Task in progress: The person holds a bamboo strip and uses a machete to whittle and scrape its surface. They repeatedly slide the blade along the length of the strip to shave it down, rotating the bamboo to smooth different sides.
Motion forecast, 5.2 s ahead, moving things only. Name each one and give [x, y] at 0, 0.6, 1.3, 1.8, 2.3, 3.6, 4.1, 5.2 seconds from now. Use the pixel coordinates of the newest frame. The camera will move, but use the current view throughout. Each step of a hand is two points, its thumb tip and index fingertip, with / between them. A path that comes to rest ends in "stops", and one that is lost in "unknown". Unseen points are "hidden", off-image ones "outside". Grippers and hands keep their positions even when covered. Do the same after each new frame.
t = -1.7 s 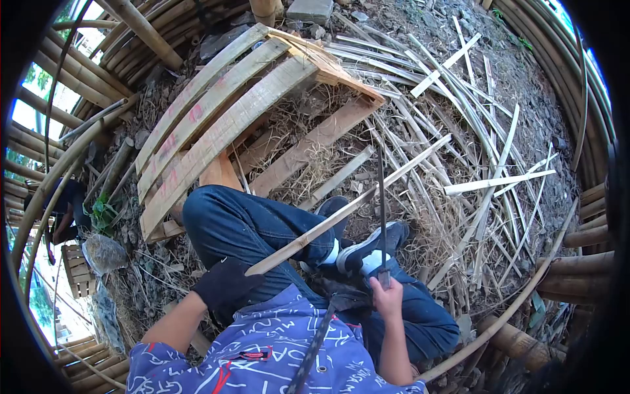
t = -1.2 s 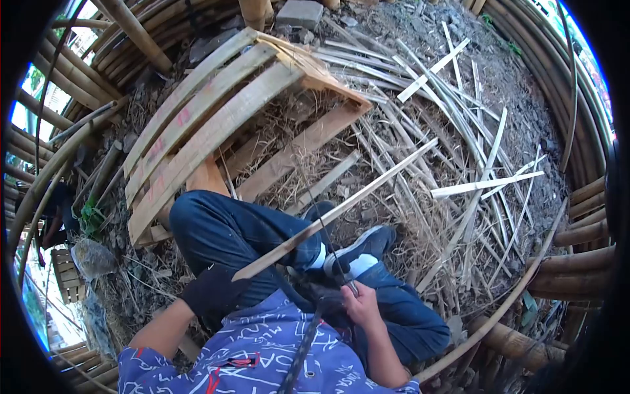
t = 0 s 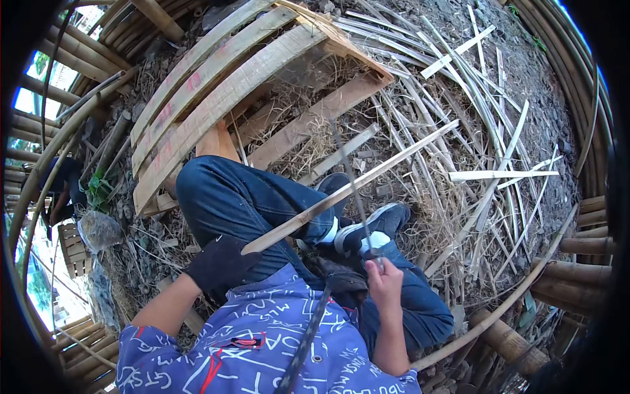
dark-bladed machete: [356, 197] [380, 208] [412, 188] [317, 193] [343, 194] [334, 191] [388, 193] [374, 192]
right hand: [368, 258]/[372, 266] [377, 236]/[375, 248] [396, 238]/[390, 255] [345, 257]/[357, 266] [359, 254]/[369, 258] [356, 255]/[364, 263] [386, 239]/[387, 255] [382, 246]/[385, 256]

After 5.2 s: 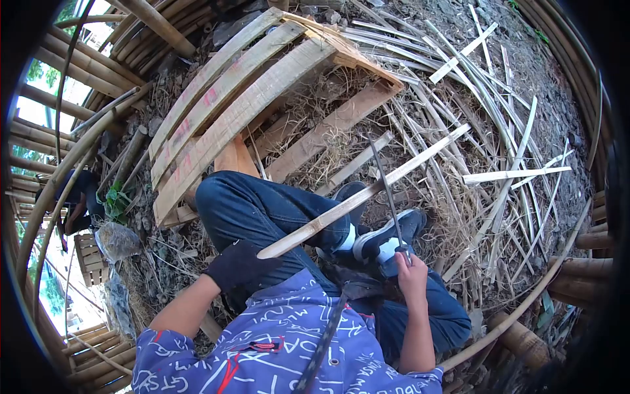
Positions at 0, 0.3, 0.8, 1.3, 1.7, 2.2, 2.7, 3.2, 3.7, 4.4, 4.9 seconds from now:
dark-bladed machete: [390, 199] [394, 194] [393, 207] [341, 207] [412, 205] [332, 189] [373, 203] [338, 190] [405, 181] [412, 177] [360, 189]
right hand: [399, 252]/[402, 261] [394, 250]/[396, 260] [391, 256]/[391, 264] [371, 261]/[386, 262] [408, 242]/[409, 254] [356, 252]/[367, 260] [382, 245]/[382, 256] [365, 250]/[377, 254] [404, 246]/[401, 261] [414, 230]/[416, 244] [381, 246]/[391, 255]

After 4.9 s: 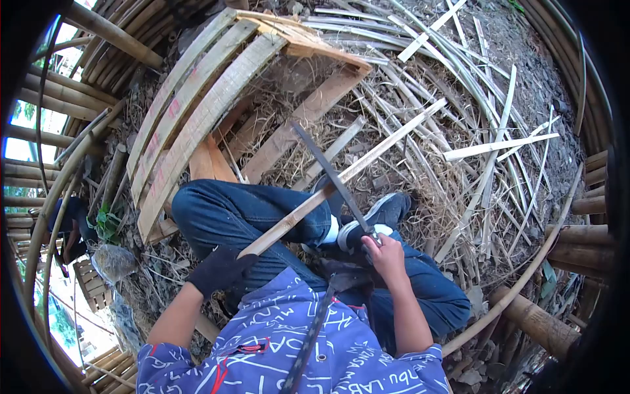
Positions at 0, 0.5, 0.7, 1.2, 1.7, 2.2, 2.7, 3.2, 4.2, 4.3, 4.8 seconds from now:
long pale bamboo strip: [345, 176] [356, 169] [357, 170] [350, 174] [344, 178] [343, 181] [342, 182] [343, 181] [343, 189] [344, 188] [342, 195]
dark-bladed machete: [335, 179] [334, 190] [345, 165] [323, 180] [325, 182] [359, 190] [393, 150] [321, 185] [350, 190] [328, 203] [302, 191]
right hand: [363, 235]/[376, 243] [363, 238]/[374, 245] [368, 217]/[380, 228] [357, 232]/[373, 237] [360, 229]/[381, 233] [378, 226]/[382, 238] [403, 198]/[410, 215] [355, 235]/[368, 239] [362, 221]/[368, 237] [342, 243]/[351, 258] [338, 245]/[359, 247]

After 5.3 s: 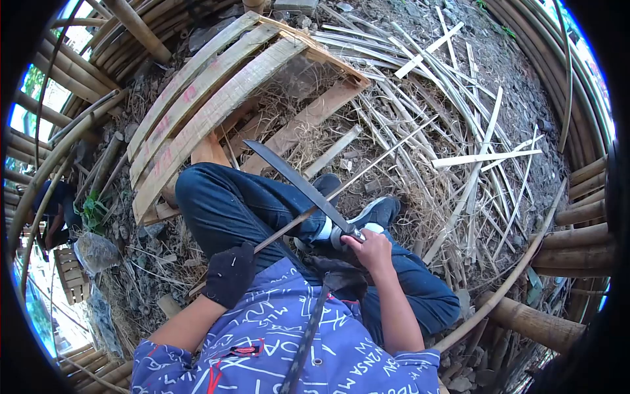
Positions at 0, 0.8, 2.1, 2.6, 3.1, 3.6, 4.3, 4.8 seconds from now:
long pale bamboo strip: [346, 184] [340, 186] [346, 178] [349, 174] [350, 174] stops
dark-bladed machete: [306, 188] [313, 190] [355, 157] [346, 155] [365, 146] [353, 155] [393, 136] [380, 149]
right hand: [341, 236]/[362, 238] [351, 227]/[373, 228] [374, 202]/[387, 212] [371, 198]/[386, 208] [380, 191]/[387, 205] [377, 195]/[387, 206] [407, 174]/[414, 190] [409, 182]/[415, 195]

